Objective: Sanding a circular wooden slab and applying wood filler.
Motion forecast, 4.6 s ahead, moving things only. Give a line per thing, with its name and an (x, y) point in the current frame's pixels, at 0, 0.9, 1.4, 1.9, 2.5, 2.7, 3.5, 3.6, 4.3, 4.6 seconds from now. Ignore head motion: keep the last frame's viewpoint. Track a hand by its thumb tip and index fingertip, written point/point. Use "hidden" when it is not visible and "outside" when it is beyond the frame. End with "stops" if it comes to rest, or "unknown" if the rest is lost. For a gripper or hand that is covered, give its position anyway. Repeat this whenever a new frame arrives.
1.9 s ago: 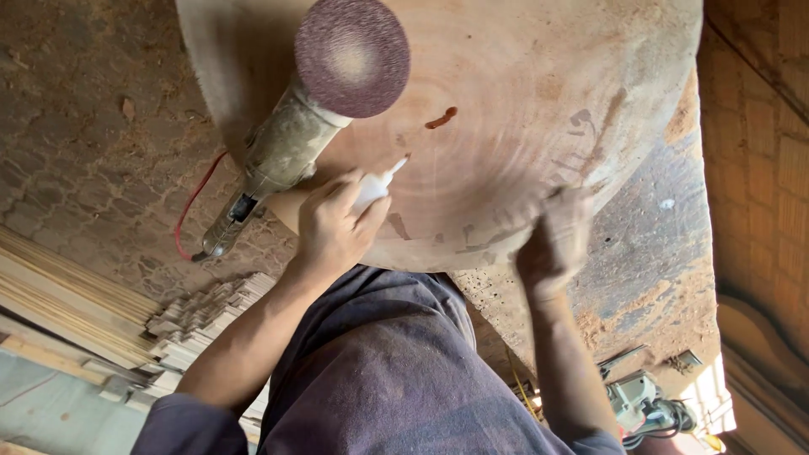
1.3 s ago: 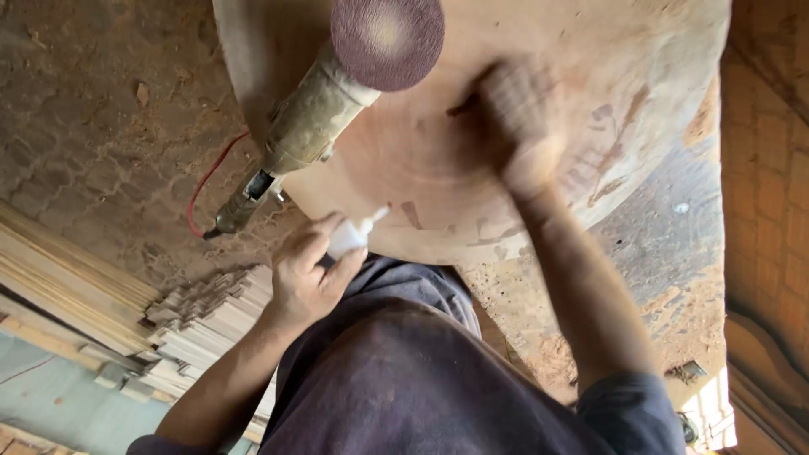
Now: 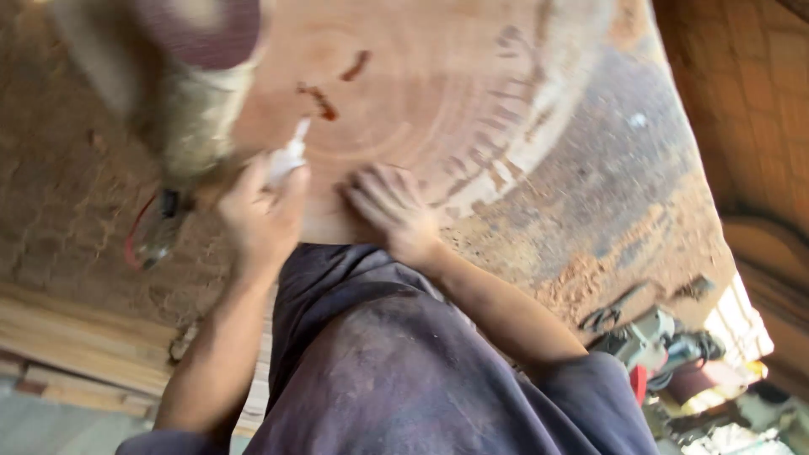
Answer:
small white glue bottle: (286, 159) (345, 223) (333, 236) (447, 256) (609, 281) (602, 285) (604, 291) stops
angle grinder with sanding disc: (196, 107) (196, 107) (196, 107) (196, 107) (196, 107) (167, 2) (71, 206) (88, 171) (58, 170) (100, 200)
left hand: (304, 167)/(291, 160) (337, 220)/(324, 197) (343, 225)/(330, 222) (429, 250)/(426, 240) (378, 191)/(358, 194) (241, 100)/(159, 63) outside outside (81, 334)/(28, 296) (128, 356)/(117, 341)
right hand: (372, 210)/(347, 187) (503, 169)/(484, 152) (553, 243)/(561, 216) (474, 280)/(493, 247) (578, 259)/(608, 264) (567, 258)/(613, 279) outside outside outside outside

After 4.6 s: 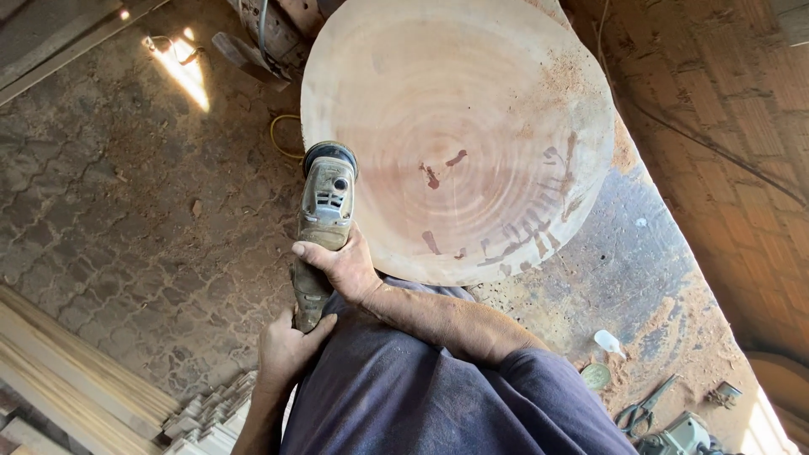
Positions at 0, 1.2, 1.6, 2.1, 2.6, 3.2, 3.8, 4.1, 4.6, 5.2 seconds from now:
angle grinder with sanding disc: (322, 230) (354, 173) (511, 179) (560, 162) (606, 188) (351, 170) (579, 182) (605, 190) (631, 201) (392, 178)
left hand: (332, 323)/(303, 321) (314, 254)/(314, 276) (441, 238)/(424, 266) (493, 218)/(484, 256) (538, 242)/(506, 256) (330, 238)/(348, 281) (516, 232)/(494, 266) (540, 244)/(512, 272) (559, 253)/(529, 276) (356, 251)/(369, 268)
right hand: (300, 250)/(314, 229) (337, 177)/(351, 168) (496, 171)/(498, 170) (550, 158)/(548, 148) (596, 181)/(585, 178) (321, 178)/(329, 172) (560, 174)/(555, 170) (587, 186)/(581, 178) (618, 191)/(608, 184) (386, 185)/(381, 176)

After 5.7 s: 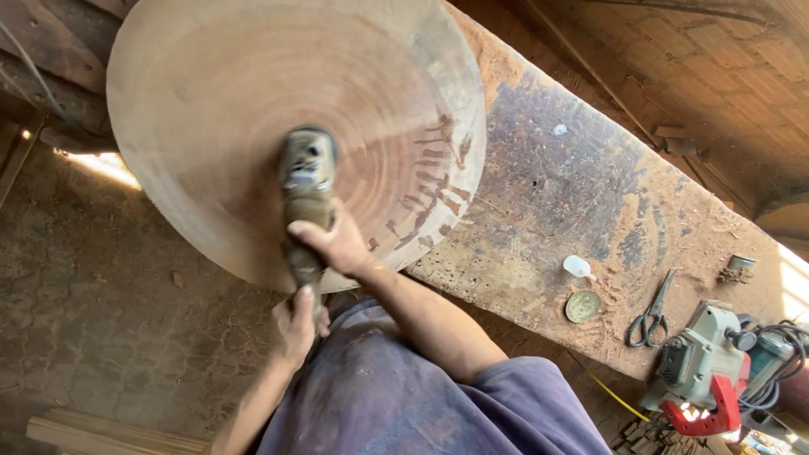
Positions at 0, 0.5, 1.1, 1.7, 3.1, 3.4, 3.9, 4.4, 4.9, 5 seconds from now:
angle grinder with sanding disc: (306, 209) (457, 168) (205, 275) (215, 286) (401, 194) (362, 201) (295, 234) (164, 300) (362, 214) (397, 205)
left hand: (311, 289)/(326, 307) (435, 233)/(425, 260) (237, 344)/(259, 370) (249, 348)/(276, 381) (391, 262)/(392, 303) (368, 272)/(382, 310) (306, 309)/(317, 338) (205, 361)/(251, 383) (353, 287)/(367, 325) (383, 277)/(390, 316)
right hand: (286, 227)/(296, 210) (442, 176)/(446, 160) (165, 318)/(178, 288) (165, 326)/(189, 301) (368, 201)/(377, 187) (340, 218)/(353, 196) (267, 262)/(276, 240) (123, 339)/(165, 304) (339, 231)/(355, 213) (376, 220)/(386, 204)

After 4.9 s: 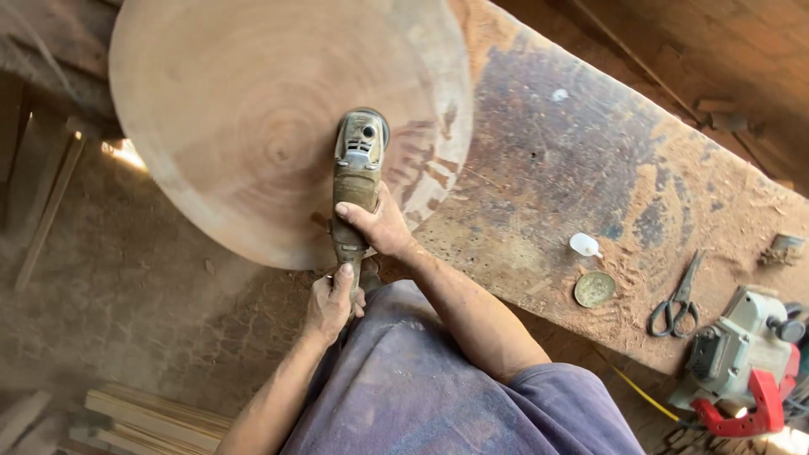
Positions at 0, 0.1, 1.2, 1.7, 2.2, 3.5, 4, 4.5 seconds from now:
angle grinder with sanding disc: (355, 190) (390, 180) (167, 322) (349, 214) (409, 196) (174, 328) (354, 232) (277, 294)
left hand: (349, 263)/(366, 302) (378, 252)/(388, 293) (201, 380)/(247, 396) (344, 291)/(359, 327) (390, 266)/(385, 310) (211, 397)/(254, 416) (342, 309)/(343, 338) (256, 373)/(273, 396)
right hand: (329, 206)/(349, 189) (367, 193)/(379, 179) (140, 355)/(161, 320) (323, 238)/(340, 215) (389, 213)/(396, 200) (143, 372)/(169, 334) (327, 249)/(340, 233) (230, 333)/(246, 307)

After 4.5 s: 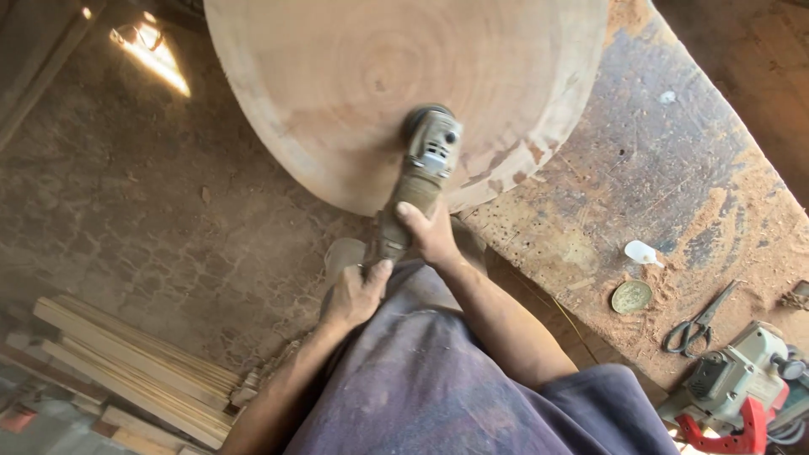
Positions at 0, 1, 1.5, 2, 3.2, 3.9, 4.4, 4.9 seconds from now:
angle grinder with sanding disc: (416, 187) (431, 197) (496, 185) (503, 185) (467, 185) (367, 201) (350, 211) (457, 185)
left hand: (372, 257)/(373, 285) (401, 274)/(402, 297) (466, 254)/(452, 289) (463, 249)/(445, 286) (437, 254)/(422, 285) (350, 277)/(351, 313) (338, 283)/(349, 318) (434, 251)/(427, 292)
right hand: (370, 208)/(381, 190) (415, 214)/(429, 195) (477, 196)/(490, 176) (482, 198)/(490, 188) (455, 196)/(467, 180) (344, 222)/(358, 197) (323, 225)/(347, 211) (425, 195)/(438, 180)

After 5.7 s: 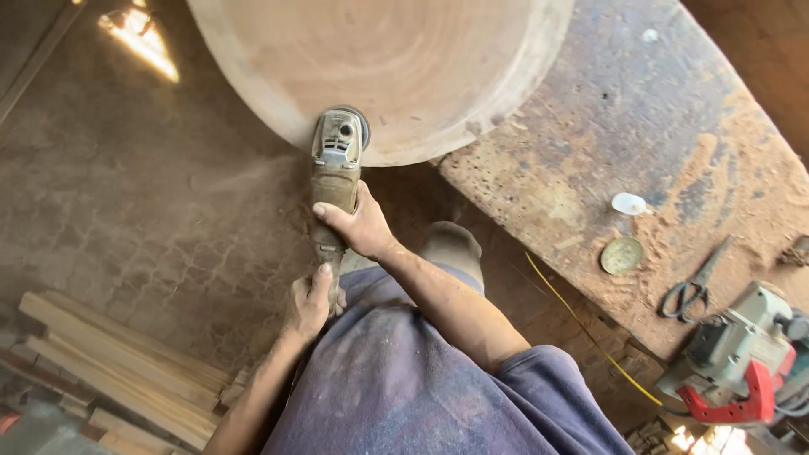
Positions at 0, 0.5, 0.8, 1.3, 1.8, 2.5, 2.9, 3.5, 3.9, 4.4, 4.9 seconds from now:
angle grinder with sanding disc: (334, 190) (461, 168) (427, 178) (378, 208) (381, 211) (357, 221) (284, 223) (475, 160) (341, 194) (370, 202) (329, 193)
left hand: (331, 265)/(346, 303) (436, 242)/(425, 284) (413, 255)/(406, 283) (362, 288)/(349, 279) (367, 284)/(365, 311) (354, 292)/(352, 312) (292, 297)/(317, 336) (446, 236)/(434, 279) (346, 272)/(356, 307) (351, 278)/(354, 302) (327, 271)/(341, 308)
right hand: (310, 208)/(335, 194) (427, 178)/(445, 156) (401, 195)/(418, 178) (344, 230)/(359, 205) (361, 229)/(377, 204) (324, 244)/(335, 222) (250, 249)/(272, 225) (449, 171)/(456, 156) (314, 219)/(328, 189) (340, 227)/(351, 210) (307, 218)/(322, 194)

